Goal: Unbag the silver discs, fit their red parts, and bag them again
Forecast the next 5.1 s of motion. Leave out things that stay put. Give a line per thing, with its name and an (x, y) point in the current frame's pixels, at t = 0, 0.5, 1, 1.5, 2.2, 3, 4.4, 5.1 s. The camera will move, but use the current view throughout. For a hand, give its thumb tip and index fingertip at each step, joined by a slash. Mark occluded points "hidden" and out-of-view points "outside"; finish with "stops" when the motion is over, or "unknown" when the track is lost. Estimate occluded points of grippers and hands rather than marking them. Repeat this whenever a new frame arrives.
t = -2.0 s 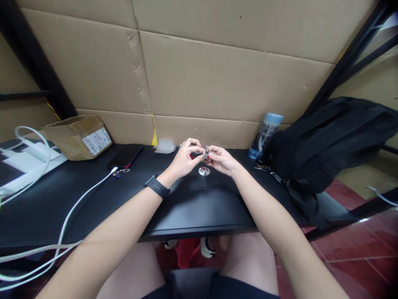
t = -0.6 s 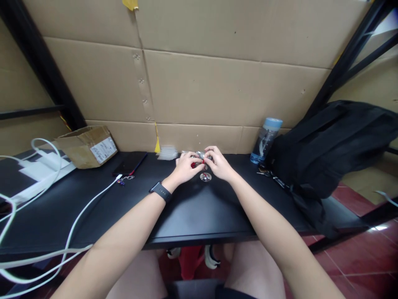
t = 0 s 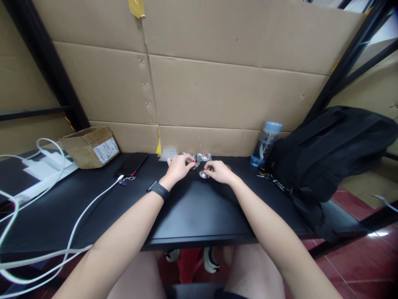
silver disc with red stem: (196, 164) (199, 164) (201, 166) (202, 165) (204, 163) (204, 164) (221, 158) (226, 174)
silver disc with red stem: (204, 174) (202, 165) (203, 167) (203, 166) (206, 164) (206, 165) (223, 159) (228, 175)
left hand: (194, 163)/(195, 164) (199, 164)/(198, 164) (201, 167)/(200, 167) (200, 167)/(200, 166) (166, 159)/(167, 158) (168, 162)/(168, 163) (213, 192)/(213, 181) (213, 191)/(221, 188)
right hand: (205, 172)/(205, 173) (202, 162)/(205, 163) (204, 164)/(201, 159) (202, 169)/(200, 159) (204, 168)/(202, 158) (204, 169)/(202, 159) (217, 164)/(214, 155) (230, 188)/(225, 178)

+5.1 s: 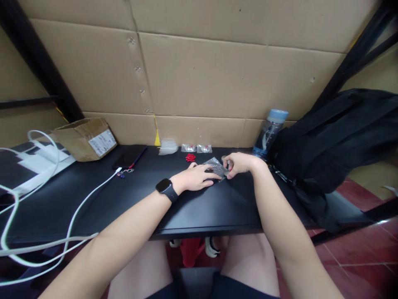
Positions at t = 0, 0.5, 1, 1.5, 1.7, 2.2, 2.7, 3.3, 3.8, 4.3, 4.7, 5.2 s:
silver disc with red stem: (226, 165) (223, 164) (219, 163) (213, 161) (210, 165) (210, 166) (209, 167) hidden hidden hidden hidden hidden
silver disc with red stem: (228, 166) (224, 165) (220, 164) (214, 162) hidden hidden hidden hidden hidden hidden hidden hidden
small clear plastic bag: (216, 168) (213, 165) (214, 166) (212, 167) (210, 171) (211, 171) (208, 172) (209, 165) (210, 163) (212, 166) (207, 163) (205, 164)
left hand: (213, 183)/(221, 180) (214, 184)/(221, 178) (215, 185)/(221, 179) (213, 182)/(214, 180) (202, 175)/(204, 178) (200, 178)/(207, 172) (196, 177)/(204, 172) (204, 166)/(203, 169) (199, 158)/(197, 163) (209, 172)/(210, 167) (200, 164)/(203, 157) (197, 164)/(200, 155)
right hand: (230, 179)/(226, 170) (222, 176)/(222, 167) (221, 170)/(216, 162) (216, 168)/(214, 162) (219, 170)/(215, 166) (224, 173)/(215, 171) (218, 174)/(214, 170) (217, 169)/(217, 169) (216, 164)/(219, 167) (217, 168)/(211, 165) (213, 165)/(210, 154) (210, 165)/(209, 157)

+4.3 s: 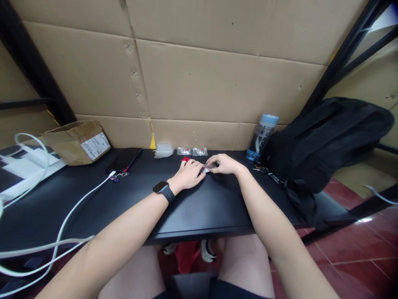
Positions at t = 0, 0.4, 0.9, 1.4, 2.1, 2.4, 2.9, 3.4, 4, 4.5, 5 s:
small clear plastic bag: (208, 169) (203, 166) (200, 167) (209, 154) (212, 153) stops
silver disc: hidden hidden hidden hidden hidden hidden (221, 162) (221, 161) (220, 159) (203, 152) (197, 153)
small red plastic part: hidden hidden hidden hidden hidden hidden hidden hidden (183, 156) (192, 155) (193, 153)
left hand: (205, 175)/(206, 170) (196, 167)/(199, 160) (193, 167)/(196, 158) (192, 164)/(194, 155) (185, 160)/(186, 155) (179, 162)/(182, 158) (185, 163)/(185, 163) (183, 161)/(184, 163) (185, 159)/(186, 159) (192, 156)/(195, 156) (195, 154)/(197, 154)
right hand: (213, 171)/(207, 168) (209, 168)/(206, 157) (206, 168)/(205, 159) (215, 155)/(217, 149) (219, 152)/(218, 155) (215, 155)/(214, 155) (219, 164)/(219, 159) (218, 160)/(219, 155) (217, 160)/(216, 154) (203, 158)/(204, 150) (196, 161)/(198, 149)

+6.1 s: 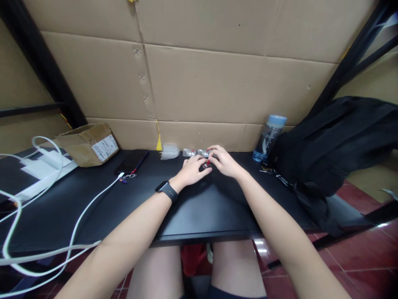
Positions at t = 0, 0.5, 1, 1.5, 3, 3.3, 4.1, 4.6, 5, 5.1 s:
silver disc: (207, 164) (208, 176) (208, 176) (208, 176) (208, 176) (208, 176) (208, 176) (205, 167) (204, 161) (205, 163)
silver disc: hidden hidden (226, 163) (226, 163) (203, 154) (202, 154) (204, 159) (197, 161) (201, 161) (203, 163)
small red plastic part: (206, 166) (209, 174) (209, 174) (209, 174) (209, 174) (209, 174) (209, 174) (208, 166) stops
small red plastic part: hidden hidden hidden (190, 164) (199, 154) (198, 155) (202, 161) (195, 160) (199, 161) (200, 160)
left hand: (211, 168)/(210, 162) (186, 165)/(189, 164) (190, 167)/(192, 164) (190, 168)/(192, 168) (201, 157)/(197, 150) (202, 157)/(197, 150) (205, 164)/(205, 166) (198, 160)/(198, 161) (201, 160)/(199, 161) (202, 162)/(200, 164)
right hand: (210, 158)/(209, 161) (212, 166)/(213, 167) (226, 167)/(226, 162) (227, 167)/(225, 162) (204, 165)/(205, 153) (204, 158)/(205, 156) (206, 159)/(206, 163) (207, 166)/(208, 168) (203, 160)/(205, 159) (203, 161)/(202, 157)

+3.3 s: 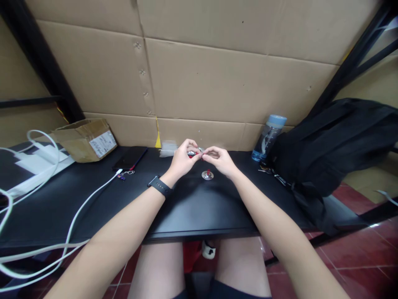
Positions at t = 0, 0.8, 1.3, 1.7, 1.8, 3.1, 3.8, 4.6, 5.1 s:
silver disc: (207, 175) (207, 175) (204, 165) (203, 160) (204, 162) (221, 147) (225, 168) (218, 166) (211, 163)
silver disc: (201, 153) (204, 158) (196, 160) (201, 159) (202, 161) (219, 147) (223, 167) (216, 166) (210, 163)
small red plastic part: (208, 173) (208, 173) (207, 165) (206, 161) (206, 163) (224, 148) (225, 169) hidden hidden
small red plastic part: (197, 154) (201, 160) (194, 158) (198, 159) (200, 158) (215, 148) hidden hidden hidden
left hand: (201, 155)/(196, 148) (204, 163)/(204, 164) (197, 159)/(197, 160) (201, 159)/(198, 159) (201, 161)/(199, 162) (208, 172)/(210, 170) (214, 181)/(216, 174) (212, 188)/(216, 177) (208, 186)/(213, 179)
right hand: (203, 157)/(204, 154) (205, 158)/(206, 162) (206, 165)/(207, 166) (203, 158)/(205, 158) (203, 160)/(201, 156) (217, 151)/(218, 142) (222, 181)/(220, 171) (219, 173)/(215, 168) (213, 166)/(212, 160)

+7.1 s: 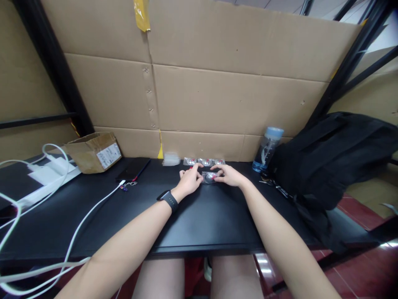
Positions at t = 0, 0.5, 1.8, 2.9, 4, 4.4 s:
small clear plastic bag: (209, 177) (208, 179) (218, 167) (231, 165) hidden hidden
left hand: (201, 179)/(204, 168) (201, 180)/(204, 169) (205, 186)/(208, 185) (206, 186)/(208, 185) (189, 176)/(192, 174) (190, 176)/(188, 178)
right hand: (215, 181)/(211, 171) (212, 180)/(210, 171) (223, 163)/(221, 157) (238, 168)/(232, 166) (226, 177)/(225, 171) (222, 172)/(221, 165)

